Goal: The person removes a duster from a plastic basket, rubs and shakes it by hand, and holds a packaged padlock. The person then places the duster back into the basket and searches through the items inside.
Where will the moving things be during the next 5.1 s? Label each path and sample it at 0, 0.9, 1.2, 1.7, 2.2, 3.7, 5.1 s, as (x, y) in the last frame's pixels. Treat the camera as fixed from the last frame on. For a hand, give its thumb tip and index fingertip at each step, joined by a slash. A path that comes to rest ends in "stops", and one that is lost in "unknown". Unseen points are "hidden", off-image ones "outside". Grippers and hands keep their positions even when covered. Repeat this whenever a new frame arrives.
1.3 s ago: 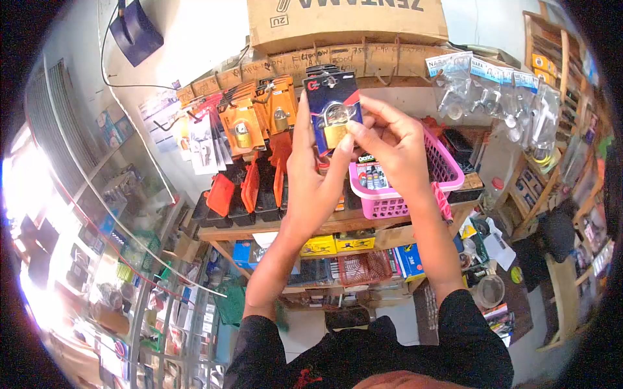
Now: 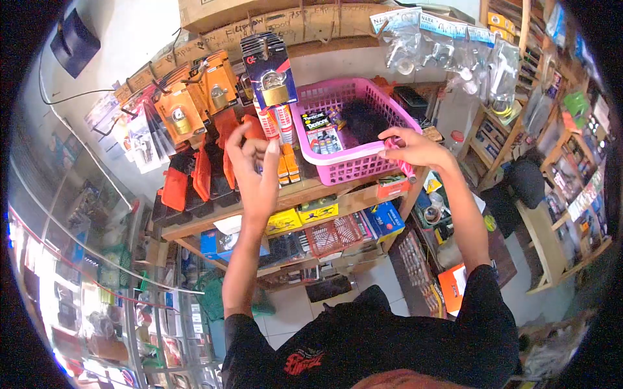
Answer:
black duster with pink handle: (375, 133) (328, 130) (326, 125) stops
blue and yellow blister pack: hidden (355, 98) (349, 102) (362, 100) (374, 113) stops
left hand: (276, 142)/(249, 123) (343, 167)/(337, 138) (344, 160)/(334, 139) (341, 159)/(332, 142) (340, 158)/(331, 140) (339, 159)/(331, 141) (337, 153)/(332, 139)
right hand: (385, 147)/(382, 140) (357, 112)/(367, 112) (356, 128)/(357, 121) (365, 132)/(370, 131) (379, 135)/(367, 135) (341, 104)/(339, 106) (341, 121)/(340, 113)

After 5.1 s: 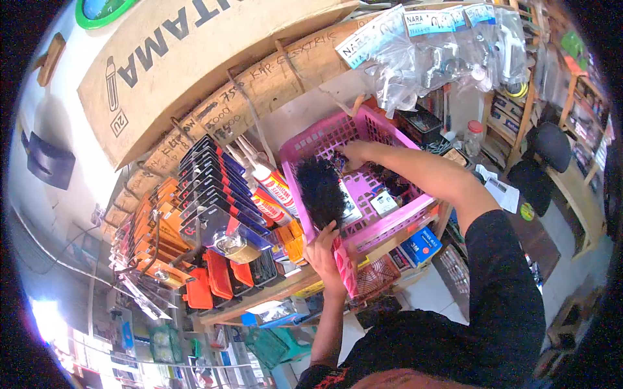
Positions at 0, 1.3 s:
right hand: (347, 170)/(343, 158) (354, 187)/(347, 172)

